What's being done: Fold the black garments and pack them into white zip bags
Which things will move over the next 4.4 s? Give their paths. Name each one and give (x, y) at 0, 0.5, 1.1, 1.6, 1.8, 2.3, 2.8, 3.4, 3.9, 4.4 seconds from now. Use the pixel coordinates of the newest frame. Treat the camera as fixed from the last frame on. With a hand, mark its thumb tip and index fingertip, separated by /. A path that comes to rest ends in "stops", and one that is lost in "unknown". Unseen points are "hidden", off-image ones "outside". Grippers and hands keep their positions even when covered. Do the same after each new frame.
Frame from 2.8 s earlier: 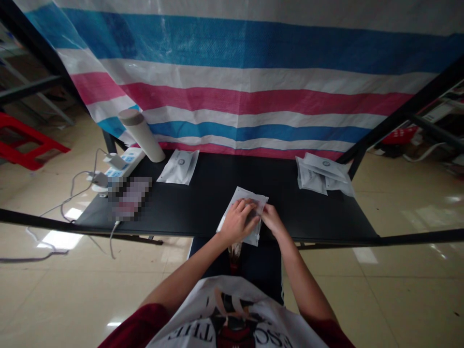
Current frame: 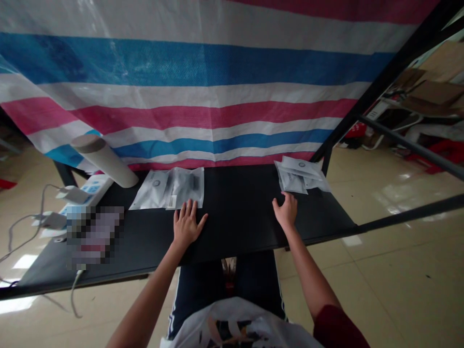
white zip bag with logo: (291, 181) (272, 187) (225, 231) (224, 234) (224, 234) (221, 233) (225, 235) (227, 236) (232, 240) (234, 250)
black garment: hidden hidden hidden hidden hidden hidden hidden hidden (238, 225) (229, 228)
left hand: (206, 216)/(197, 202) (205, 216)/(196, 202) (218, 200)/(213, 191) (235, 200)/(235, 202) (232, 200)/(233, 201) (232, 198)/(232, 200) (224, 226)/(221, 209) (229, 230)/(227, 211) (225, 225)/(221, 208) (201, 232)/(196, 222)
right hand: (275, 200)/(280, 193) (260, 216)/(266, 201) (221, 284)/(219, 257) (237, 200)/(237, 207) (235, 204)/(235, 210) (240, 251)/(240, 258) (238, 228)/(235, 228) (247, 219)/(247, 218) (253, 219)/(254, 217) (258, 223)/(258, 222)

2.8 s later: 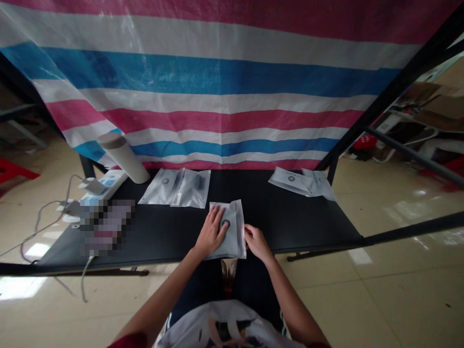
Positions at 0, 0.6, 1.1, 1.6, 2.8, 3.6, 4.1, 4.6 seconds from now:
white zip bag with logo: (228, 230) (230, 231) (235, 233) (237, 239) (237, 239) hidden hidden hidden
black garment: hidden hidden (241, 225) (231, 226) (234, 219) (218, 232) (215, 224) (218, 221)
left hand: (226, 225)/(225, 209) (232, 229)/(230, 211) (228, 223)/(225, 207) (205, 229)/(201, 219) (210, 209)/(214, 207) (171, 212)/(171, 208) (206, 209)/(200, 197) (213, 210)/(206, 196)
right hand: (240, 228)/(237, 228) (250, 220)/(250, 219) (255, 220)/(256, 219) (260, 224)/(260, 224) (266, 240)/(263, 240) (277, 241)/(266, 235) (236, 227)/(239, 212) (238, 224)/(241, 208)

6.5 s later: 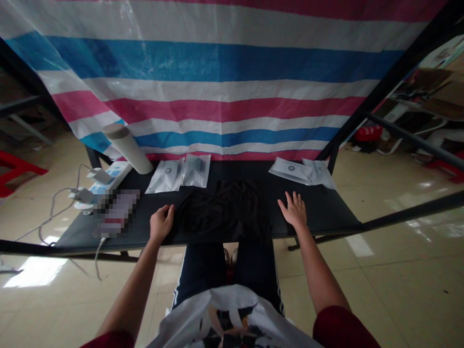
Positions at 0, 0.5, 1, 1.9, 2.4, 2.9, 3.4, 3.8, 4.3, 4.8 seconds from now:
black garment: (223, 211) (223, 211) (223, 211) (220, 211) (231, 211) (231, 220) (230, 222) (230, 222) (230, 222) (232, 206)
left hand: (174, 207)/(174, 215) (174, 207)/(175, 213) (174, 207)/(175, 213) (185, 198)/(181, 202) (214, 209)/(215, 204) (214, 260)/(219, 225) (203, 251)/(216, 230) (202, 250)/(217, 231) (199, 250)/(216, 231) (207, 211)/(202, 220)
right hand: (280, 201)/(287, 193) (279, 202)/(287, 193) (280, 202)/(287, 193) (280, 201)/(287, 193) (280, 201)/(288, 193) (262, 252)/(249, 225) (261, 259)/(248, 230) (264, 257)/(249, 237) (262, 249)/(249, 236) (254, 209)/(256, 216)

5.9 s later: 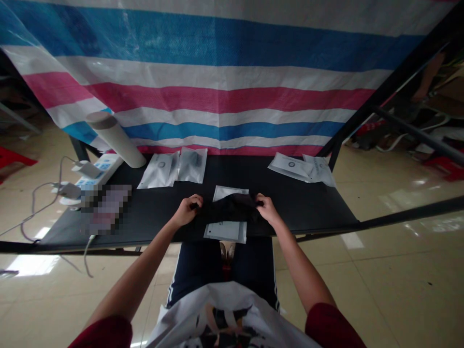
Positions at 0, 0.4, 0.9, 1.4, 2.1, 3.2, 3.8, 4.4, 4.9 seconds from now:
black garment: (230, 208) (230, 210) (228, 211) (226, 213) (226, 201) (227, 210) (228, 198) (227, 195) (232, 198)
left hand: (200, 209)/(200, 209) (194, 214)/(200, 216) (201, 226)/(206, 219) (202, 217)/(200, 217) (215, 220)/(203, 214) (221, 238)/(227, 221) (224, 204)/(223, 209) (219, 206)/(215, 208) (230, 219)/(237, 195)
right hand: (255, 205)/(254, 206) (258, 206)/(257, 208) (260, 218)/(249, 204) (254, 218)/(252, 215) (251, 181)/(252, 176) (230, 237)/(227, 223) (229, 222)/(224, 207) (228, 216)/(220, 197) (240, 201)/(228, 191)

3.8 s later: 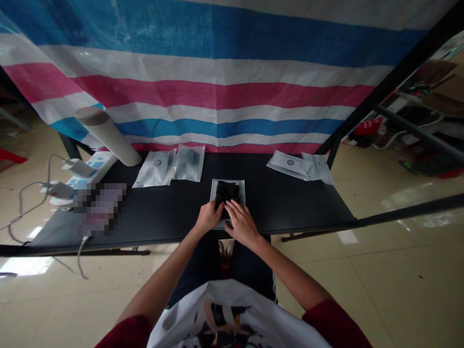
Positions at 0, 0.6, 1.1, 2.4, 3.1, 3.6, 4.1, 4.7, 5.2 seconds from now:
black garment: (227, 197) (225, 194) (230, 197) (231, 198) (229, 188) (240, 193) (262, 204) (241, 205) (244, 204)
left hand: (223, 203)/(221, 208) (217, 206)/(214, 207) (229, 218)/(235, 194) (227, 221)/(234, 203) (225, 186)/(217, 185) (239, 197)/(234, 189) (248, 200)/(240, 201) (231, 200)/(232, 203) (241, 204)/(238, 211)
right hand: (228, 221)/(223, 206) (226, 215)/(218, 196) (239, 200)/(227, 190) (233, 190)/(226, 190) (232, 188)/(234, 183) (242, 201)/(241, 182) (263, 204)/(260, 201) (247, 202)/(243, 203) (238, 197)/(241, 202)

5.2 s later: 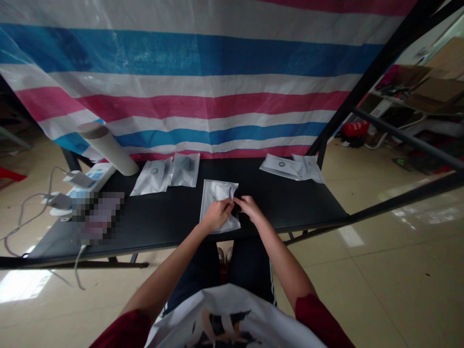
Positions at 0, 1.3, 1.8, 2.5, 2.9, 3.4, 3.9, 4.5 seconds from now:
white zip bag with logo: (219, 205) (221, 205) (218, 217) (225, 225) (227, 210) (187, 178) (169, 165) (168, 167)
left hand: (233, 205)/(232, 212) (233, 227)/(233, 232) (240, 239)/(239, 242) (219, 254)/(226, 233) (215, 231)/(226, 211) (176, 188)/(179, 185) (170, 184)/(171, 174) (166, 209)/(163, 196)
right hand: (231, 199)/(235, 204) (237, 227)/(241, 223) (236, 213)/(243, 212) (244, 197)/(245, 199) (245, 197)/(247, 197) (244, 199)/(245, 199) (249, 198)/(250, 198) (281, 173)/(281, 174)

